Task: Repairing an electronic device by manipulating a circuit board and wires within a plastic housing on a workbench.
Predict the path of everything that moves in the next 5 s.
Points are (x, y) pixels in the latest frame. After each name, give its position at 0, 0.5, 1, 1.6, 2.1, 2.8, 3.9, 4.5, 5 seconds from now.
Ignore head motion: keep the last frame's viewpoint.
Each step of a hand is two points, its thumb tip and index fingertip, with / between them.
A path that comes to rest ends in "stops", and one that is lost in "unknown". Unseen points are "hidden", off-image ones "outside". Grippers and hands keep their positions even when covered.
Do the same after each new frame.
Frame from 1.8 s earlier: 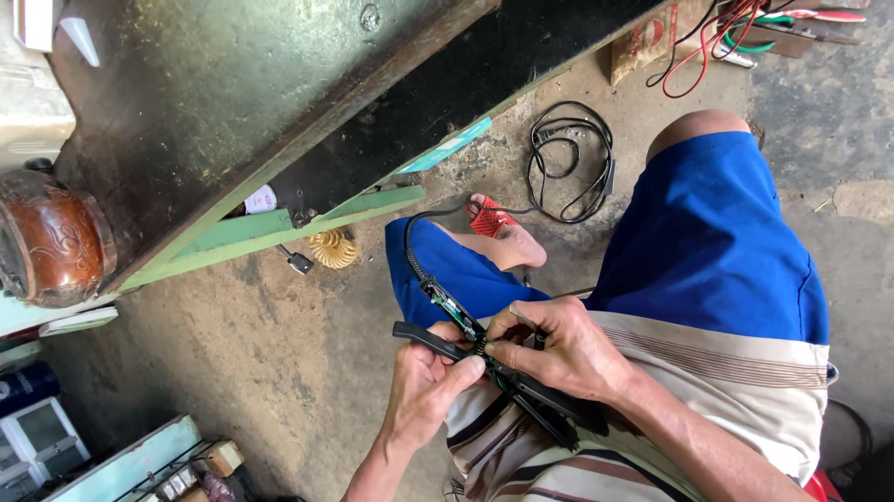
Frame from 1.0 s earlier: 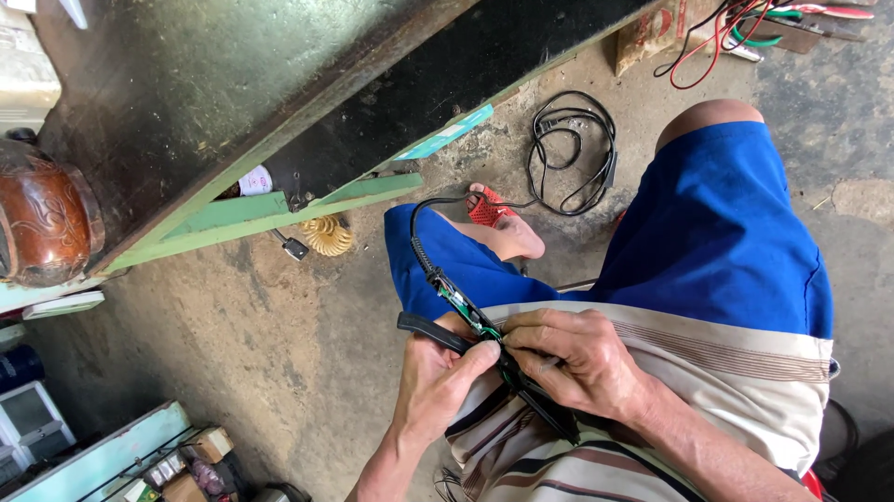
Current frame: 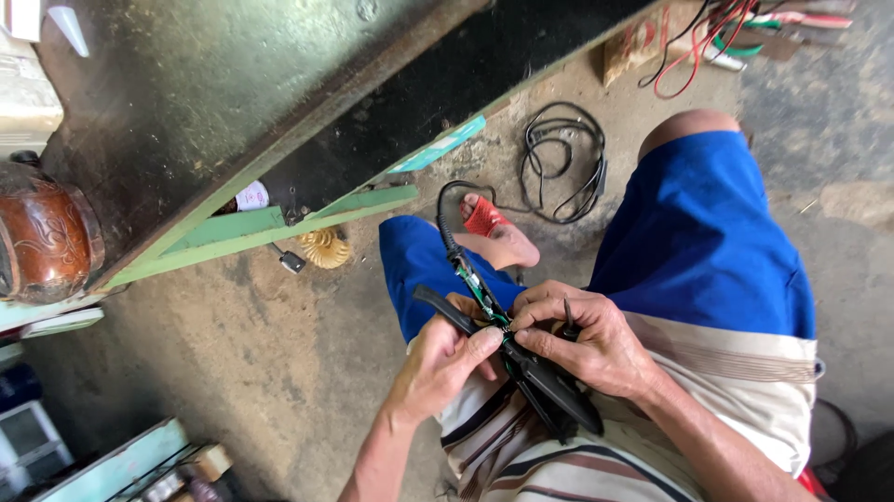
black hair straightener with exposed circuit board: (507, 349) (517, 336) (417, 202) outside outside outside outside outside outside
screwdriver with black and grey handle: (568, 326) (588, 305) (497, 206) outside outside outside outside (260, 48) (233, 19)
left hand: (499, 334)/(499, 338) (517, 315)/(522, 310) unknown
right hand: (519, 338)/(514, 334) (533, 321)/(536, 318) (526, 231)/(528, 235) outside outside outside outside (252, 87)/(265, 44) (228, 47)/(244, 8)

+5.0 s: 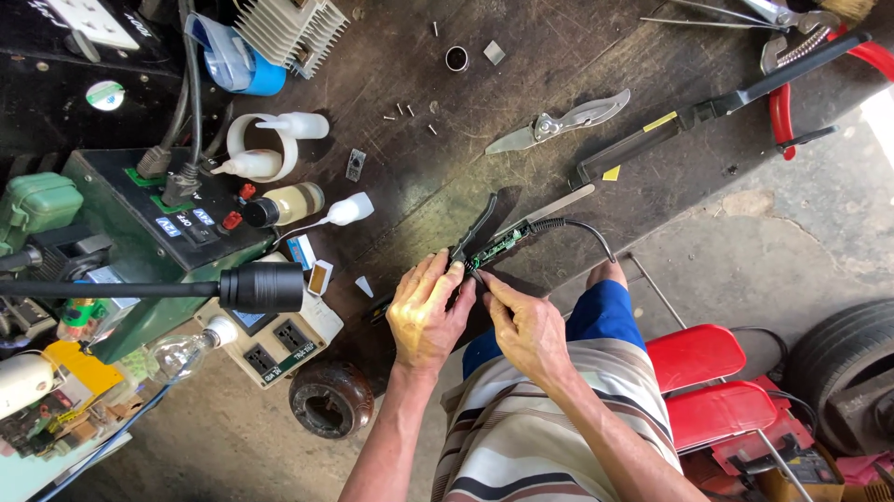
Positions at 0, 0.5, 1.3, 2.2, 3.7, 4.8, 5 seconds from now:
right hand: (490, 298)/(480, 273) (489, 301)/(481, 277) (489, 298)/(481, 278) (481, 298)/(476, 278) (481, 295)/(475, 279) (493, 296)/(485, 295) (491, 294)/(484, 295)

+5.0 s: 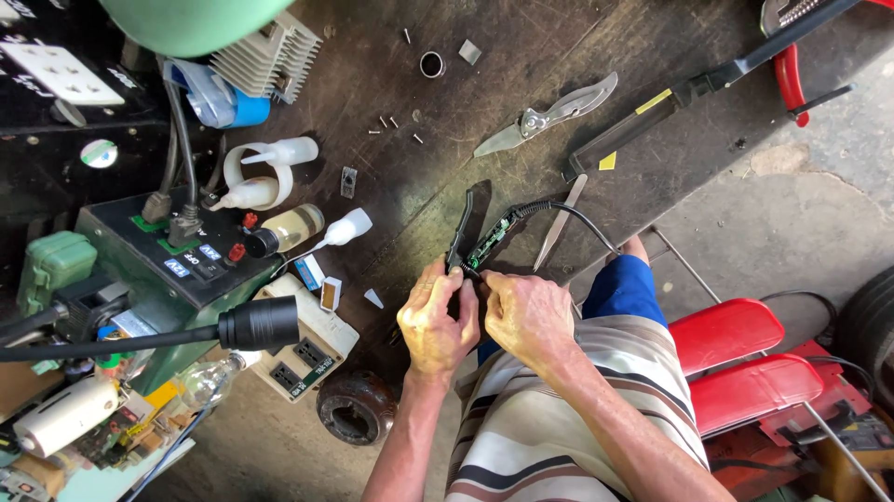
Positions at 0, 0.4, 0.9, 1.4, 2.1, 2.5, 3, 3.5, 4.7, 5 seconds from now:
screwdriver with black and grey handle: (479, 278) (477, 289) (474, 288) (574, 347) (507, 304) (471, 282) (472, 281) (579, 340) (481, 278) (475, 280)
left hand: (465, 279)/(461, 274) (448, 303)/(461, 292) (436, 300)/(456, 287) (435, 299)/(460, 285) (461, 296)/(453, 277) (458, 280)/(444, 267) stops
right hand: (497, 298)/(492, 298) (496, 307)/(485, 300) (491, 306)/(482, 301) (487, 307)/(486, 307) (482, 299)/(485, 308) (484, 299)/(484, 306) (489, 294)/(473, 286) (494, 304)/(477, 282) (490, 295)/(484, 281) (492, 295)/(476, 279)

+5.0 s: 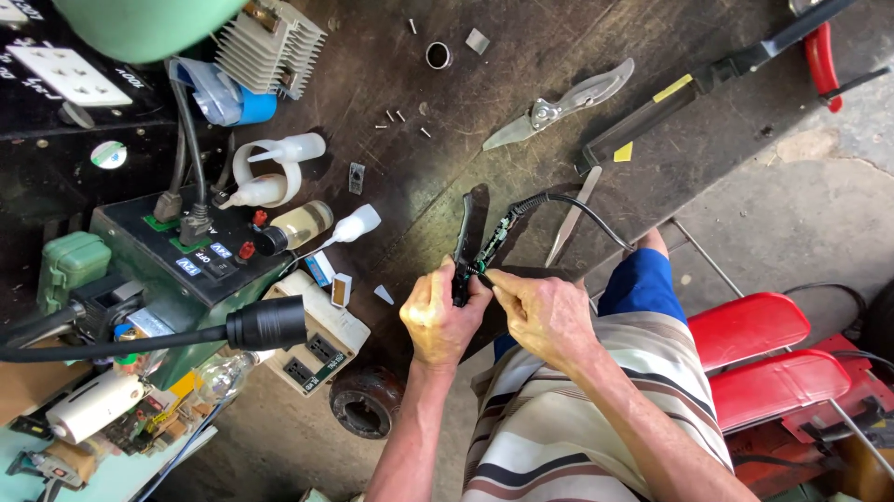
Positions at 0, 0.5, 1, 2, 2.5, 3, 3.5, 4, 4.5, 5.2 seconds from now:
screwdriver with black and grey handle: (485, 276) (482, 281) (484, 281) (574, 328) (574, 327) (574, 327) (581, 322) (586, 322) (592, 319) (536, 262)
right hand: (502, 292)/(486, 275) (499, 293)/(480, 274) (501, 293)/(485, 276) (504, 289)/(484, 281) (502, 292)/(485, 282) (503, 295)/(484, 281) (501, 293)/(483, 282) (494, 294)/(484, 278) (489, 296)/(482, 278) (526, 279)/(524, 273)

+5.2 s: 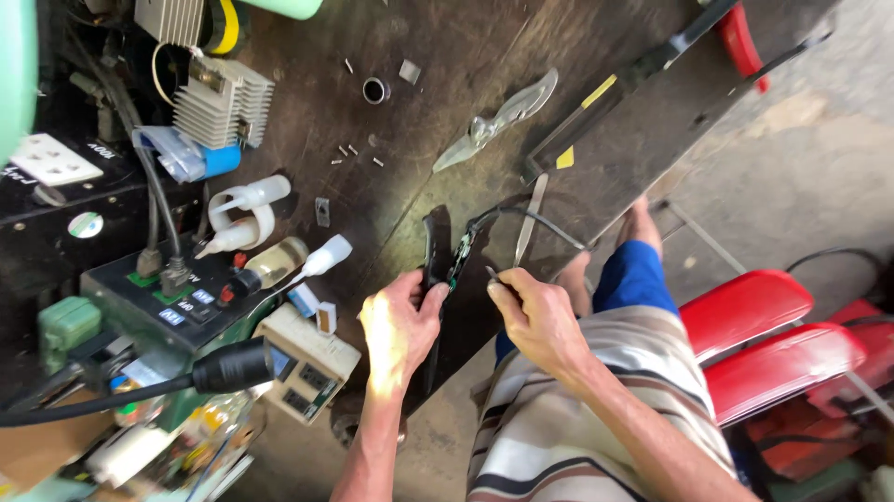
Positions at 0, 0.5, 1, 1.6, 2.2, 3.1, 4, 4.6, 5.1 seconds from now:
screwdriver with black and grey handle: (494, 276) (628, 118) (579, 137) (600, 134) stops
silver folding knife: (494, 123) (494, 123) (494, 123) (494, 123) (503, 142) (486, 301) (479, 306) (477, 305) (469, 306)
right hand: (498, 291)/(496, 285) (618, 139)/(608, 132) (498, 183)/(488, 176) (520, 159)/(496, 148) (505, 179)/(493, 156) (501, 301)/(476, 288) (483, 308)/(470, 290) (479, 305)/(465, 288) (473, 310)/(460, 292)

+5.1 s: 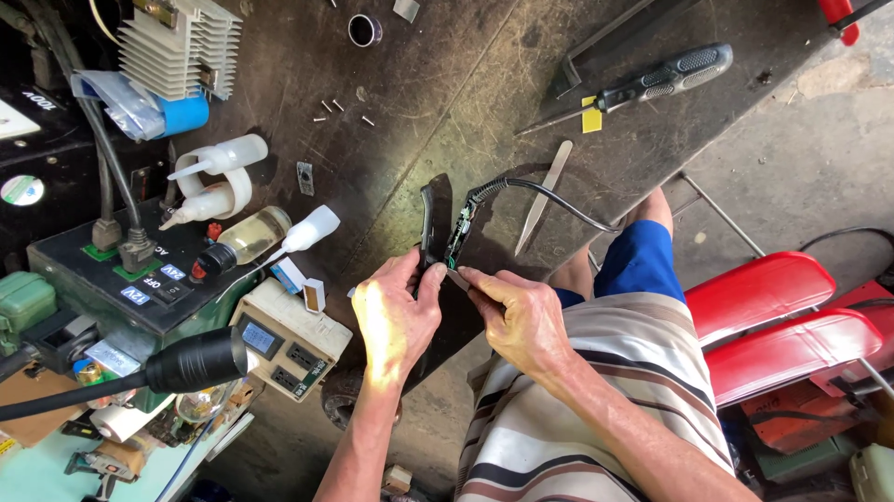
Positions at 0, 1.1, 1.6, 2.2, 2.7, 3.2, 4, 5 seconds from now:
black hair straightener with exposed circuit board: (437, 261) (436, 266) (437, 266) (435, 266) (437, 262) (436, 265) (436, 273) (433, 294)
silver folding knife: (469, 286) (466, 281) (461, 276) (459, 269) (466, 278) (490, 259) (475, 263) (460, 268)
left hand: (436, 268)/(427, 252) (437, 277)/(421, 251) (437, 277)/(419, 253) (437, 275)/(427, 260) (434, 276)/(426, 262) (436, 277)/(430, 259) (419, 317)/(441, 267) (446, 328)/(417, 278)
right hand: (474, 292)/(461, 272) (471, 284)/(458, 269) (469, 282)/(457, 269) (479, 290)/(460, 274) (486, 311)/(473, 299) (459, 267)/(460, 261) (455, 268)/(463, 272) (442, 281)/(451, 276)

